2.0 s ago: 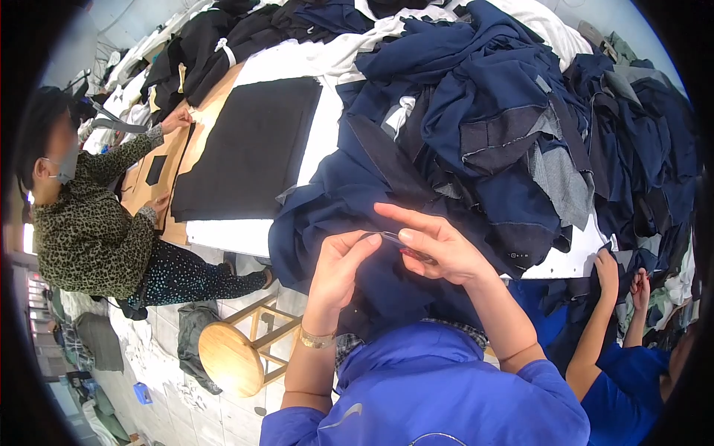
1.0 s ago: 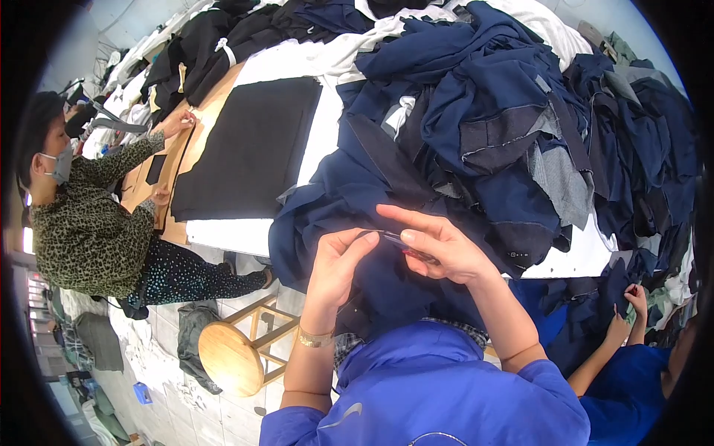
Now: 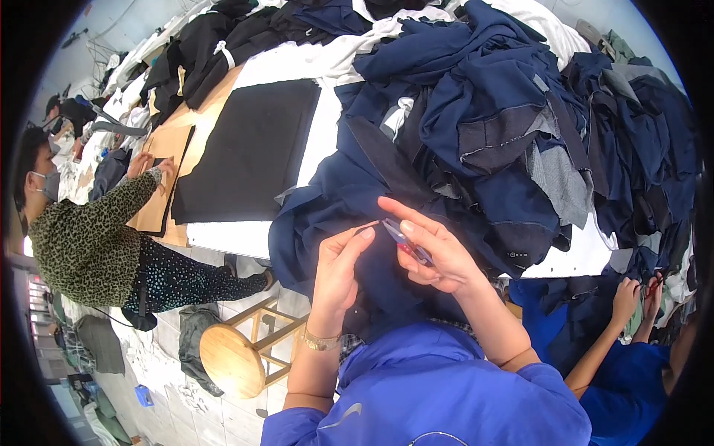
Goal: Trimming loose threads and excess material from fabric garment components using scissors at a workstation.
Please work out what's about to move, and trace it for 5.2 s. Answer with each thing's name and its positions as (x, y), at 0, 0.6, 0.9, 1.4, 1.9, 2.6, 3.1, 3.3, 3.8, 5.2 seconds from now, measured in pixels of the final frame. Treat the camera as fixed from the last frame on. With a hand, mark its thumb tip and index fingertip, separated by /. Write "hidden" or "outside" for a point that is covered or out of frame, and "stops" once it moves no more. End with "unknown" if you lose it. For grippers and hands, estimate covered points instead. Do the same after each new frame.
red-handled thread snips: (407, 243) (396, 227) (400, 235) (405, 242) (417, 218) (428, 188) (395, 235) (395, 236) (394, 235) (399, 241)
right hand: (406, 225)/(384, 205) (403, 230)/(393, 195) (402, 232)/(386, 203) (403, 229)/(383, 203) (393, 232)/(391, 214) (418, 196)/(402, 196) (391, 246)/(380, 214) (392, 244)/(380, 214) (390, 242)/(376, 213) (401, 229)/(383, 205)

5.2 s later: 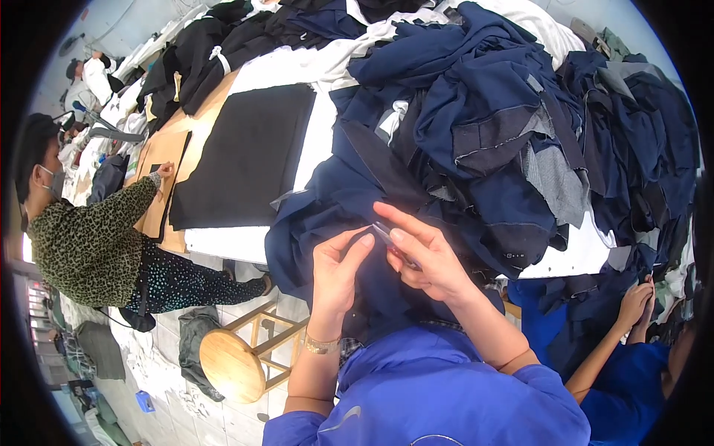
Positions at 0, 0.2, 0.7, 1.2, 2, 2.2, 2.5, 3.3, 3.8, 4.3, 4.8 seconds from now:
red-handled thread snips: (395, 245) (405, 234) (397, 243) (406, 220) (383, 226) (378, 227) (369, 229) (366, 219) (358, 240) (350, 262) (351, 264)
navy blue garment: (371, 250) (372, 248) (374, 252) (375, 256) (337, 272) (353, 274) (344, 271) (344, 264) (334, 270) stops
right hand: (397, 233)/(379, 209) (407, 224)/(389, 198) (398, 230)/(380, 207) (381, 240)/(380, 228) (374, 308)/(361, 306) (359, 252)/(345, 249) (349, 245)/(356, 250) (355, 228)/(353, 225) (357, 279)/(346, 267) (353, 269)/(336, 248) (352, 272)/(332, 249)

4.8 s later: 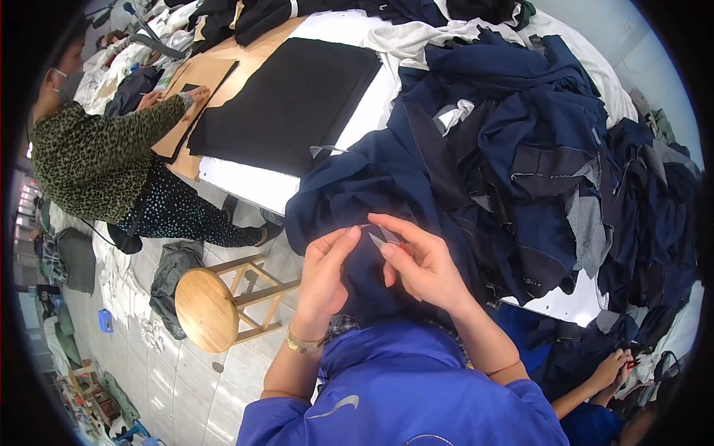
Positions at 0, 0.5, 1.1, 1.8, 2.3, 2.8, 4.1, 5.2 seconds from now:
left hand: (353, 230)/(369, 231) (353, 230)/(370, 229) (358, 234)/(372, 231) (363, 237)/(374, 234) (358, 236)/(369, 232) (359, 238)/(371, 234) (358, 236)/(371, 234) (365, 238)/(371, 232)
right hand: (387, 250)/(372, 221) (386, 249)/(373, 219) (385, 246)/(373, 215) (397, 235)/(382, 207) (393, 245)/(377, 216) (392, 243)/(376, 214) stops

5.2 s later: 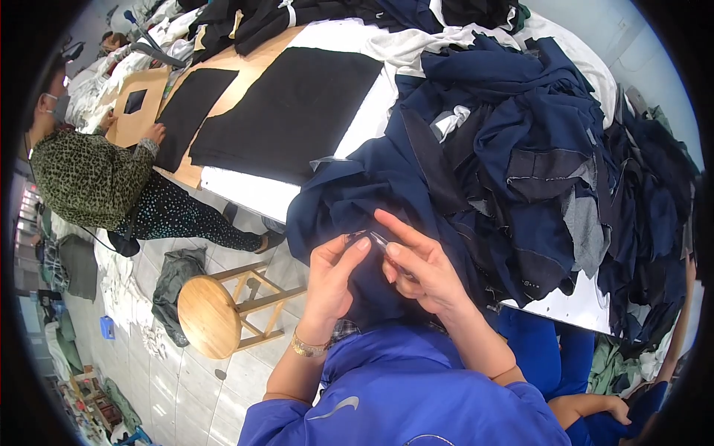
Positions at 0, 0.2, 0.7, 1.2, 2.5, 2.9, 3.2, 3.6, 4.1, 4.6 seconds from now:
red-handled thread snips: (390, 255) (391, 255) (394, 247) (390, 257) (391, 253) (397, 242) (391, 251) stops
right hand: (392, 248)/(379, 216) (392, 248)/(379, 216) (394, 241)/(383, 209) (391, 249)/(378, 218) (393, 246)/(381, 213) (398, 236)/(387, 204) (393, 245)/(382, 211) stops

